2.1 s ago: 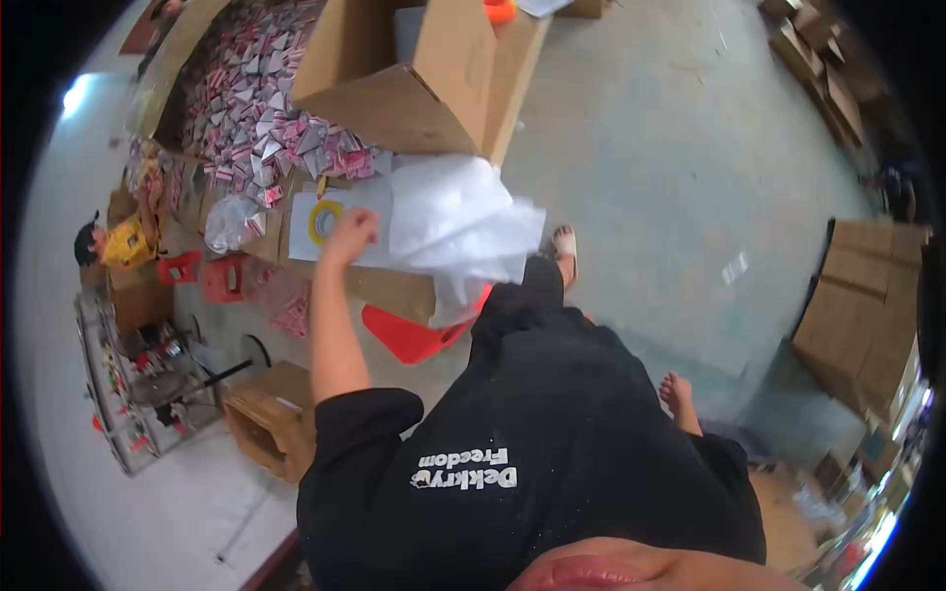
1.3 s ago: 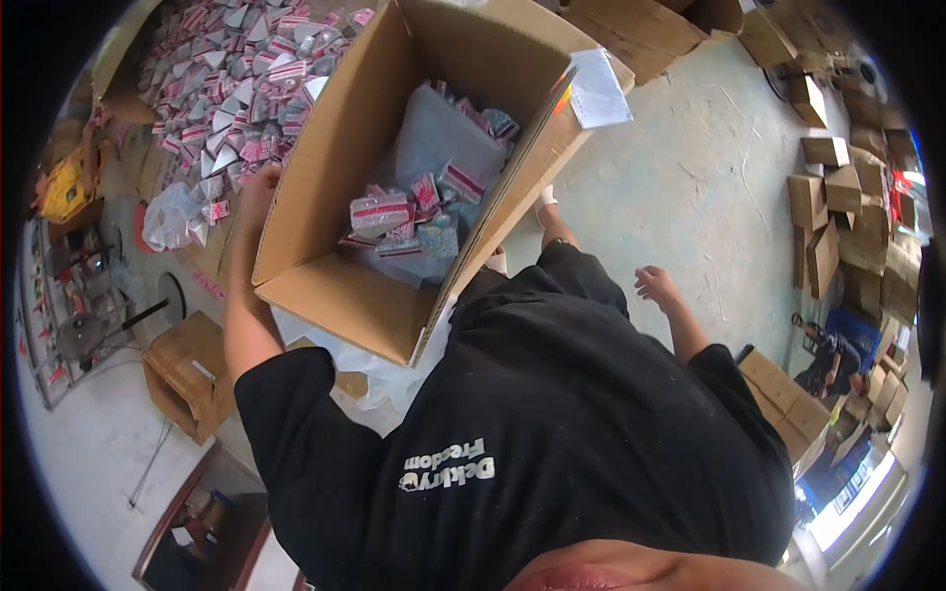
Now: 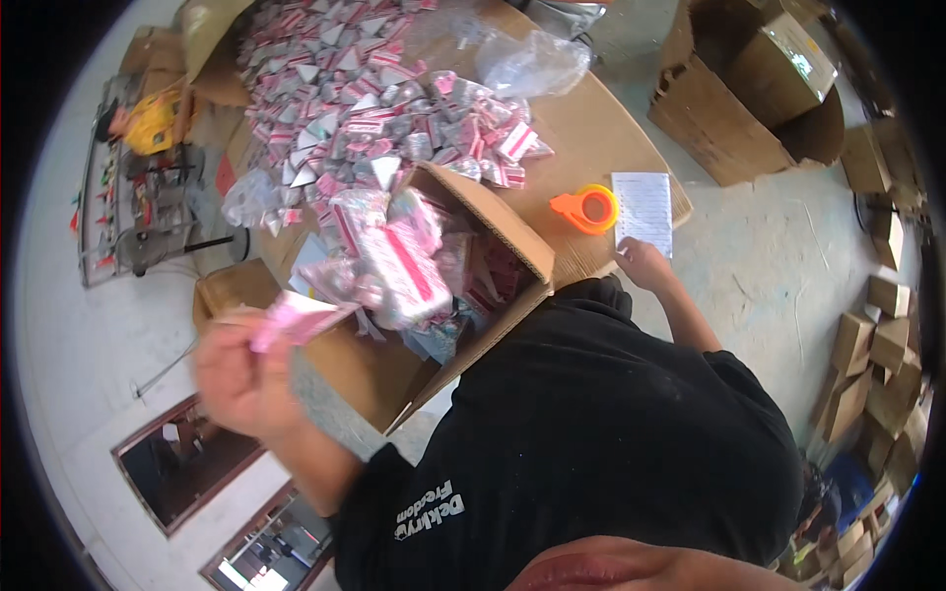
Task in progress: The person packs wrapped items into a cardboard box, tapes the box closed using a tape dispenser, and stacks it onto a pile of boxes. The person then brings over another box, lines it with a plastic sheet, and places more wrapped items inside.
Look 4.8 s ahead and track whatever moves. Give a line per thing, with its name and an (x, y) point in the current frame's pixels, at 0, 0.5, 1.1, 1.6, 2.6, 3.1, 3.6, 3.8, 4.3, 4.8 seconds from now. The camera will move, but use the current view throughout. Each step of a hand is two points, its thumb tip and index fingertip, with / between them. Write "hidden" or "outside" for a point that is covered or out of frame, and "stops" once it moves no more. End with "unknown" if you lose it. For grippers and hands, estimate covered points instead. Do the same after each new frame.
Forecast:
bunch of wrapped cake-slice toys: (370, 259) (449, 281) (449, 281) hidden hidden hidden hidden hidden hidden hidden
bunch of wrapped cake-slice toys: hidden (473, 132) (365, 94) (215, 348) (386, 336) stops
bunch of wrapped cake-slice toys: hidden hidden hidden hidden (411, 217) (334, 177) (344, 172) (350, 177) (431, 269) (443, 268)
left hand: (278, 336)/(240, 329) (470, 331)/(448, 308) (433, 374)/(427, 354) (245, 406)/(237, 377) (390, 381)/(377, 366) (396, 383)/(382, 368) (391, 382)/(378, 367) (389, 379)/(375, 363) (381, 379)/(369, 364) (347, 366)/(327, 347)
right hand: (615, 256)/(621, 253) (496, 144)/(482, 119) (305, 50)/(333, 31) (114, 355)/(123, 312) (408, 206)/(391, 203) (331, 153)/(327, 145) (261, 69)/(253, 46) (304, 84)/(292, 62) (473, 265)/(453, 251) (471, 235)/(489, 174)

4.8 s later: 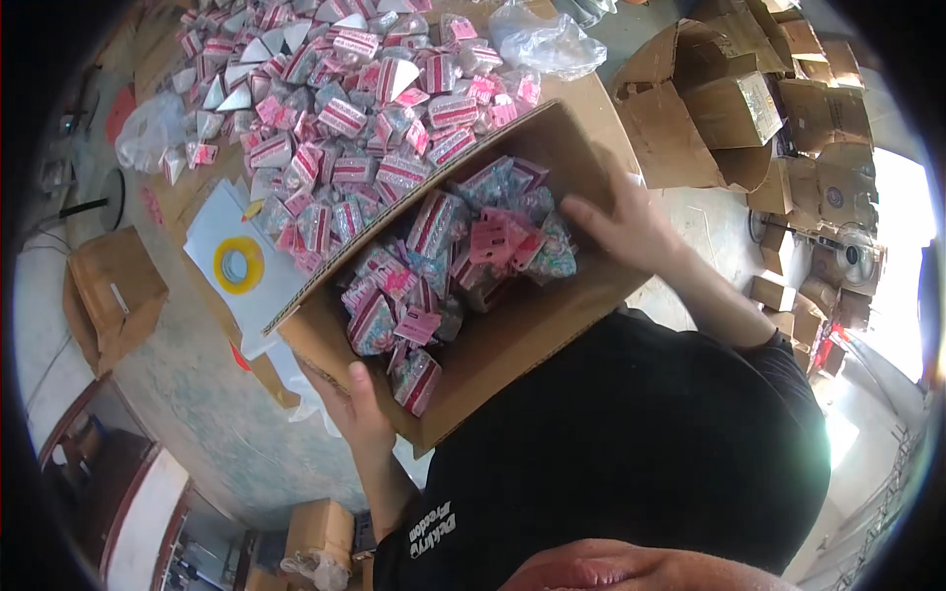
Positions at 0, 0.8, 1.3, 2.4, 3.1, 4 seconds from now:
cardboard box: (466, 273) (458, 263) (480, 232) (449, 256) (469, 287) (475, 277)
left hand: (345, 363)/(293, 335) (438, 329)/(376, 273) (439, 358)/(397, 303) (488, 295)/(408, 246) (398, 308)/(324, 314) (347, 303)/(344, 304)
right hand: (572, 198)/(596, 140) (468, 269)/(474, 191) (469, 266)/(472, 204) (467, 277)/(464, 189) (472, 214)/(497, 183) (544, 152)/(538, 121)

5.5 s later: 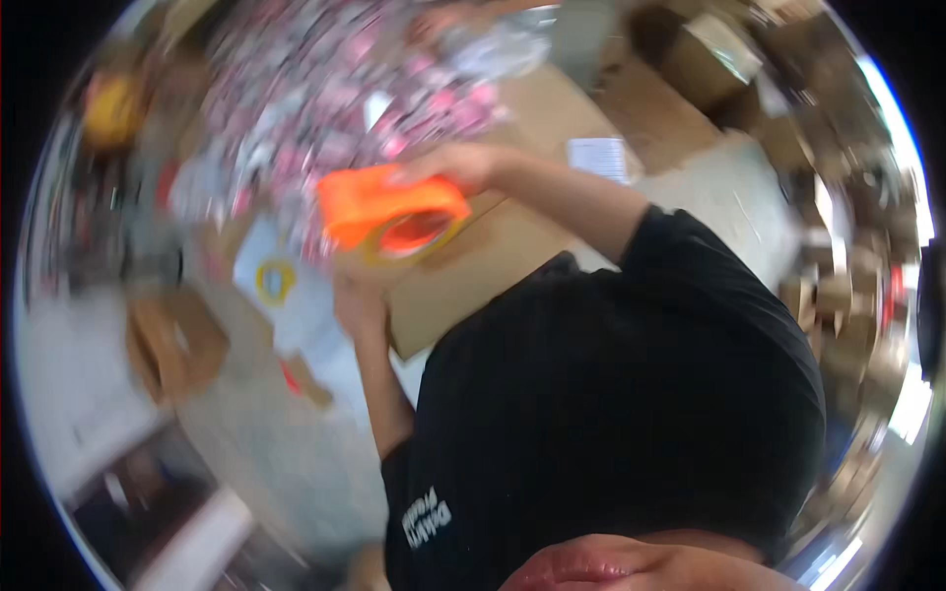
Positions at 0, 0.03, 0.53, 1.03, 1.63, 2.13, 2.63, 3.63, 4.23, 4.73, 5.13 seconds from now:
cardboard box: (473, 263) (470, 265) (434, 252) (434, 252) (434, 252) (442, 244) (442, 230) (433, 221) (443, 229) (435, 245) (437, 245)
orange tape dispenser: (393, 211) (398, 223) (392, 265) (378, 280) (396, 271) (389, 267) (542, 139) (558, 114) (489, 85) (448, 119) (436, 115)
left hand: (357, 271)/(355, 279) (358, 259)/(358, 273) (330, 304)/(336, 294) (343, 301)/(354, 296) (371, 308)/(379, 306) (335, 221)/(340, 233) (346, 241)/(346, 236) (342, 244)/(343, 238) (355, 237)/(348, 234) (402, 280)/(344, 225) (405, 258)/(350, 232)
right hand: (389, 175)/(380, 209) (396, 185)/(391, 222) (403, 266)/(410, 256) (391, 282)/(399, 260) (391, 286)/(420, 250) (396, 280)/(426, 256) (567, 155)/(576, 133) (573, 130)/(579, 113) (484, 110)/(513, 102) (453, 155)/(461, 127) (441, 147)/(450, 120)

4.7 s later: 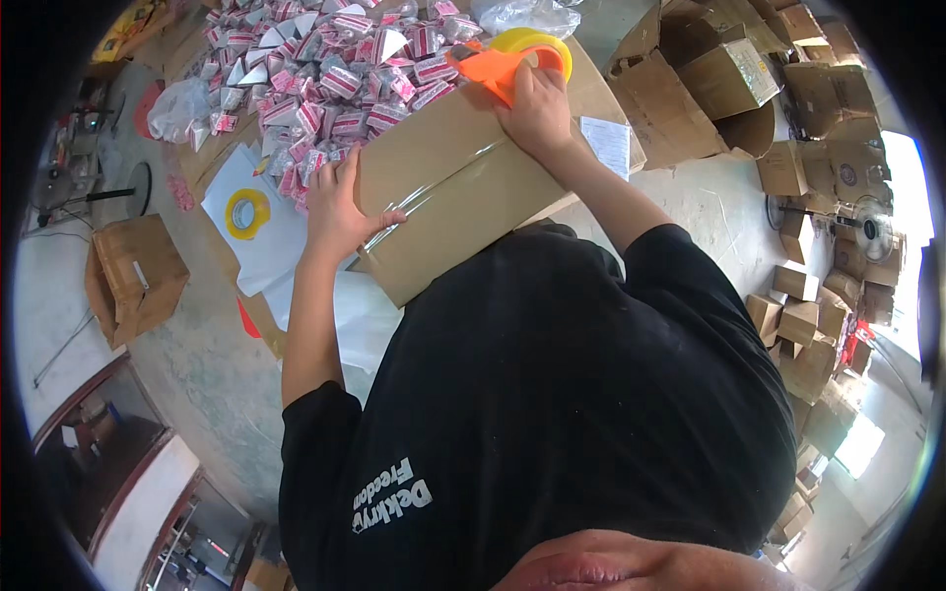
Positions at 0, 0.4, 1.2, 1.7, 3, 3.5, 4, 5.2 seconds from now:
cardboard box: (458, 189) (460, 190) (512, 197) (512, 197) (461, 188) (453, 169) (490, 138) (466, 166)
orange tape dispenser: (513, 65) (500, 56) (452, 275) (478, 352) (509, 323) (504, 297) (583, 42) (597, 178)
left hand: (405, 217)/(357, 145) (414, 194)/(361, 153) (386, 251)/(396, 232) (420, 333)/(423, 329) (401, 208)/(392, 193) (352, 200)/(365, 178) (411, 221)/(343, 222) (263, 267)/(276, 238)
right hand: (494, 102)/(514, 77) (485, 90)/(504, 67) (461, 303)/(460, 265) (486, 377)/(490, 334) (514, 325)/(546, 337) (506, 301)/(536, 304) (578, 53)/(594, 63) (579, 192)/(592, 192)

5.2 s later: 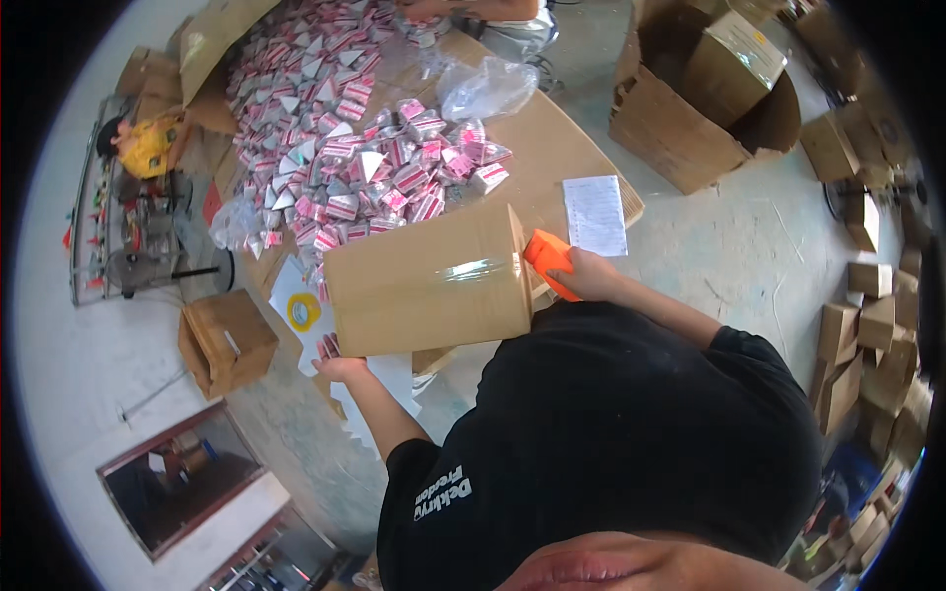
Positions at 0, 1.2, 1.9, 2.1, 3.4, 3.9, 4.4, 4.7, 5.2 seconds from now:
cardboard box: (429, 281) (430, 331) (430, 331) (430, 331) (429, 340) (431, 326) (462, 372) (483, 458) (589, 544)
orange tape dispenser: (551, 263) (538, 303) (571, 326) (585, 276) (523, 225) stops
left hand: (310, 361)/(320, 338) (378, 320)/(366, 309) (477, 436)/(479, 431) (470, 431)/(472, 427) (521, 367)/(467, 359) (436, 426)/(443, 399) (478, 462)/(483, 411) (532, 501)/(514, 483) (635, 535)/(625, 527)
right hand: (547, 276)/(571, 266) (545, 310)/(555, 295) (583, 343)/(572, 302) (593, 288)/(594, 254) (538, 354)/(505, 348) (497, 293)/(477, 253) (470, 314)/(473, 327) (482, 409)/(485, 412) (555, 545)/(559, 534)

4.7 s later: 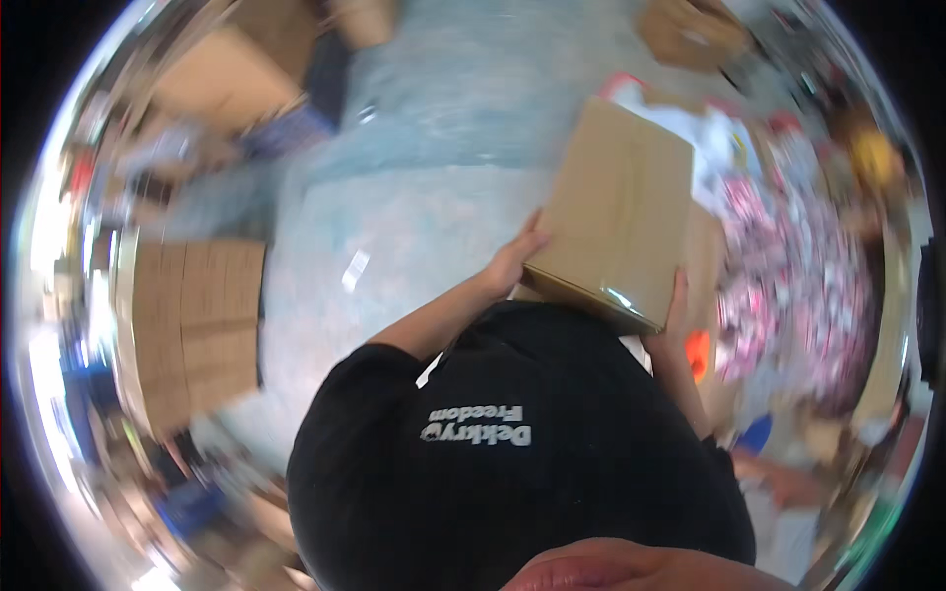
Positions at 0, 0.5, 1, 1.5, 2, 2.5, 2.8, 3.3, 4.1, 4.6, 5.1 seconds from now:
cardboard box: (613, 214) (365, 238) (274, 233) (231, 185) (205, 151) (166, 164) (141, 180) (117, 213) (103, 280) (109, 280) (112, 277)
left hand: (541, 229)/(541, 211) (356, 310)/(355, 292) (296, 275)/(295, 285) (244, 211)/(248, 221) (214, 168)/(220, 179) (164, 177)/(169, 188) (144, 194)/(153, 204) (120, 219)/(127, 233) (109, 248)/(114, 260) (109, 291)/(113, 298) (120, 296)/(128, 300)
right hand: (682, 268)/(654, 255) (421, 204)/(417, 212) (324, 186)/(323, 195) (257, 134)/(262, 143) (228, 106)/(233, 114) (191, 129)/(198, 133) (156, 149)/(161, 154) (125, 182)/(130, 184) (102, 267)/(106, 274) (111, 275)/(116, 277) (107, 274)/(113, 275)

